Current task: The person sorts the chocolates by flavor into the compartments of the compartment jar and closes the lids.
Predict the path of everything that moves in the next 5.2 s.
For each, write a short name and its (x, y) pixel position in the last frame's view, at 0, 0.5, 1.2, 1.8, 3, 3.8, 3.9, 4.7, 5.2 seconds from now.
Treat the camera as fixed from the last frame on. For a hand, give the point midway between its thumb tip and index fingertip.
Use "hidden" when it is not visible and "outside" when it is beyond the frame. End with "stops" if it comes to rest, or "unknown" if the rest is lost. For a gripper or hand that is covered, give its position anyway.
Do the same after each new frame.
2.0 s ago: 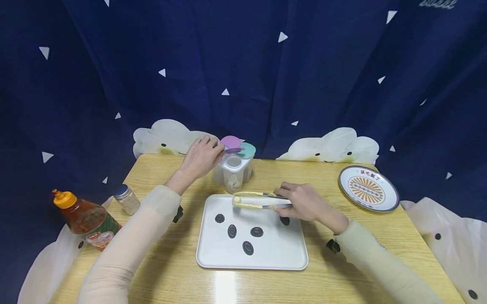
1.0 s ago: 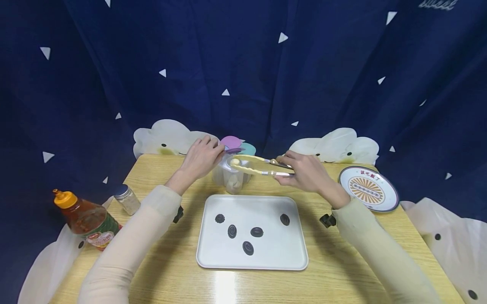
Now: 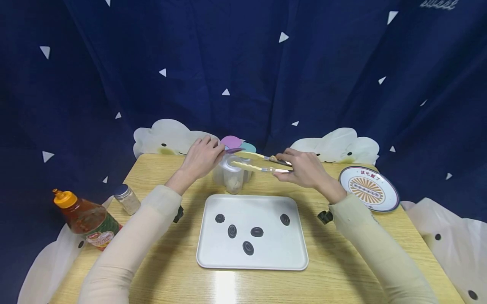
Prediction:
yellow-tipped tongs: (265, 164) (277, 172) (300, 185) (318, 192) (329, 205) (334, 199) stops
right hand: (277, 166) (288, 176) (307, 189) (327, 197) (337, 212) (326, 197) (318, 191) (258, 157) (244, 152)

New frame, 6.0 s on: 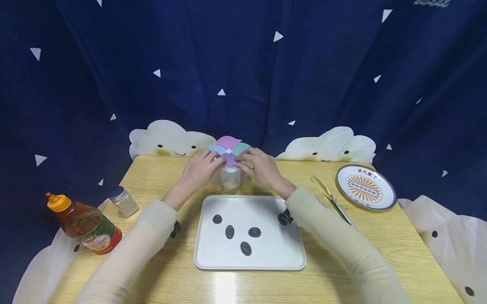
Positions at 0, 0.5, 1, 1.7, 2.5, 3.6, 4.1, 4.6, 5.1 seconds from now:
left hand: (227, 163) (228, 167) (229, 168) (230, 168) (237, 166) (228, 164) (224, 159) (223, 158) (230, 163)
right hand: (238, 162) (237, 165) (236, 166) (240, 163) (241, 151) (248, 161) (246, 165) stops

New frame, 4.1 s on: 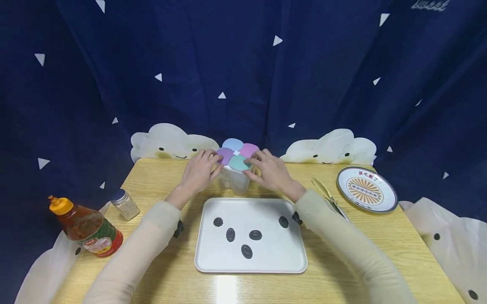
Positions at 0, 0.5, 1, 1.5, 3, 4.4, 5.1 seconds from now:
left hand: (225, 161) (224, 161) (231, 166) (232, 166) (230, 158) (229, 152) (229, 152)
right hand: (247, 167) (245, 169) (244, 167) (243, 167) (247, 159) (279, 163) (328, 200)

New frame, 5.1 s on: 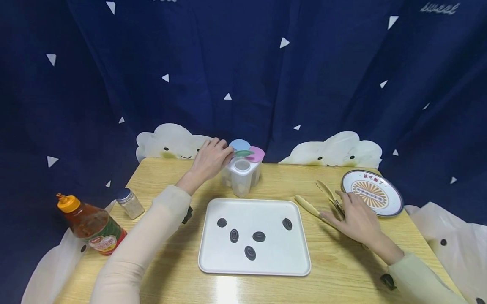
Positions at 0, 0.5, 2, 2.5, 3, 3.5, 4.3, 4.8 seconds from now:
yellow-tipped tongs: (327, 207) (327, 207) (333, 204) (329, 215) (320, 232) (318, 237) (312, 230) (300, 201)
dark oval chocolate: (287, 224) (287, 224) (287, 224) (287, 224) (287, 224) (287, 224) (281, 217) (269, 189)
right hand: (332, 202) (342, 220) (344, 210) (345, 221) (336, 237) (335, 242) (328, 234) (316, 206)

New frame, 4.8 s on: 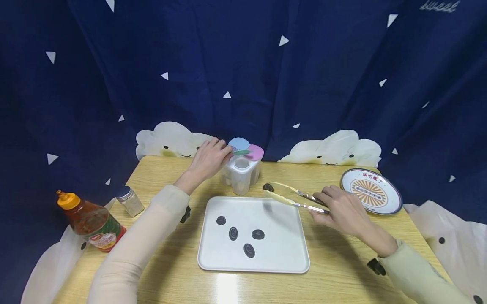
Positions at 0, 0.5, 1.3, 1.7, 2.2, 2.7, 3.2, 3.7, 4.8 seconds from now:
yellow-tipped tongs: (298, 198) (284, 175) (270, 168) (270, 167) (282, 189) (292, 224) (291, 238) (290, 239) (290, 196)
dark oval chocolate: (268, 187) (254, 165) (242, 159) (242, 187) hidden hidden hidden hidden hidden
dark oval chocolate: (258, 234) (258, 234) (258, 234) (258, 234) (258, 234) (258, 234) (258, 234) (258, 234) (258, 187)
right hand: (314, 204) (301, 181) (285, 173) (286, 173) (298, 195) (309, 228) (306, 242) (304, 243) (308, 200)

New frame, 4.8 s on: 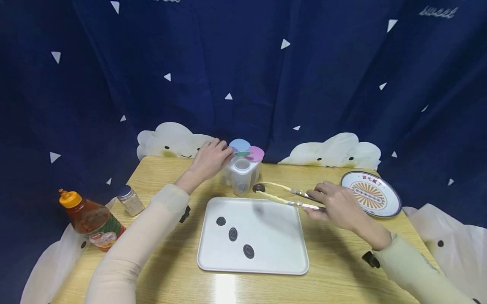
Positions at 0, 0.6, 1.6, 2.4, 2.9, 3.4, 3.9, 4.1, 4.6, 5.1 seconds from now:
yellow-tipped tongs: (290, 197) (280, 172) (274, 168) (289, 207) (287, 243) (282, 252) (281, 253) (280, 253) (285, 228) (285, 197)
dark oval chocolate: (259, 187) (250, 163) hidden hidden hidden hidden hidden hidden hidden hidden
dark oval chocolate: (249, 251) (249, 251) (249, 251) (249, 251) (249, 251) (249, 251) (249, 251) (248, 251) (253, 223) (253, 189)
right hand: (308, 201) (297, 176) (290, 174) (306, 211) (303, 244) (297, 254) (296, 255) (296, 254) (301, 230) (301, 201)

